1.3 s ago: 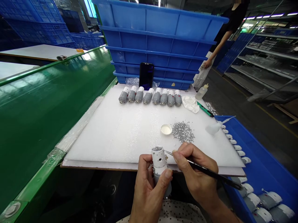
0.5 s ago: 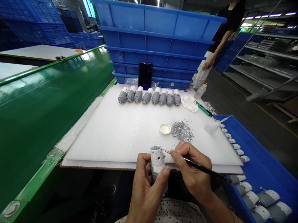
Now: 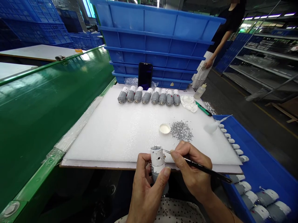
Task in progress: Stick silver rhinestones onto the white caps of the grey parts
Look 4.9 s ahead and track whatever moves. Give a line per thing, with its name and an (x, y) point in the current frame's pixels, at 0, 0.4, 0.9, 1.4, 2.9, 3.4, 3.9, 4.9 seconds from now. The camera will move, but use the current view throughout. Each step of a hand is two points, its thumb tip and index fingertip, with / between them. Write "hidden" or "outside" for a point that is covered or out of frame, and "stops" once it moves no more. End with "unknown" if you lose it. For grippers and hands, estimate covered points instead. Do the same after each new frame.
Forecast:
grey part with white cap: (159, 170) (159, 170) (158, 171) (160, 169) (153, 162) (153, 164) (151, 163) (149, 162)
thin black brush: (197, 166) (197, 166) (215, 159) (211, 154) (212, 174) (210, 173) (204, 167) (203, 170)
left hand: (168, 164)/(160, 163) (168, 164)/(161, 164) (162, 160)/(161, 161) (170, 162)/(166, 155) (166, 156)/(160, 149) (168, 160)/(161, 152) (168, 162)/(160, 153) (167, 163)/(158, 155)
right hand: (173, 153)/(178, 163) (173, 154)/(177, 162) (191, 146)/(194, 155) (190, 145)/(195, 151) (179, 162)/(185, 169) (178, 166)/(185, 173) (178, 163)/(184, 171) (176, 164)/(184, 174)

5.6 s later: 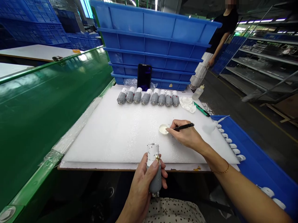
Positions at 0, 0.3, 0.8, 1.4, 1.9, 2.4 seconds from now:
grey part with white cap: (154, 168) (154, 169) (159, 171) (162, 171) (161, 170) (158, 169)
thin black brush: (180, 128) (183, 127) (205, 153) (203, 162) (203, 164) (201, 162)
left hand: (157, 158)/(162, 159) (153, 157)/(162, 155) (154, 158)/(166, 157) (158, 160)/(168, 157) (159, 160)/(164, 155) (160, 161)/(162, 161)
right hand: (168, 129)/(173, 134) (168, 127)/(175, 133) (177, 143)/(184, 153) (173, 150)/(180, 161) stops

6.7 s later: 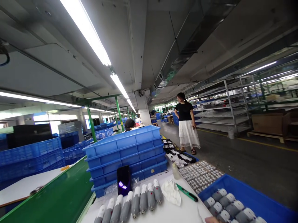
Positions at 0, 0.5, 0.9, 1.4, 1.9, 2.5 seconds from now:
thin black brush: hidden outside outside outside (211, 207) (214, 209)
translucent glue bottle with long nozzle: hidden (208, 222) outside (214, 214) (201, 198) (201, 198)
crumpled white tissue: (171, 193) (171, 193) (171, 193) (171, 193) (177, 190) (176, 188)

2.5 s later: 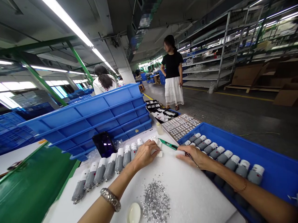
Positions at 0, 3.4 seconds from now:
thin black brush: (192, 160) (225, 200)
translucent glue bottle with long nozzle: (181, 153) (198, 182)
crumpled white tissue: (157, 146) (140, 152)
left hand: (160, 152)/(160, 151) (69, 193)/(69, 192)
right hand: (177, 155)/(181, 159) (197, 184)/(196, 179)

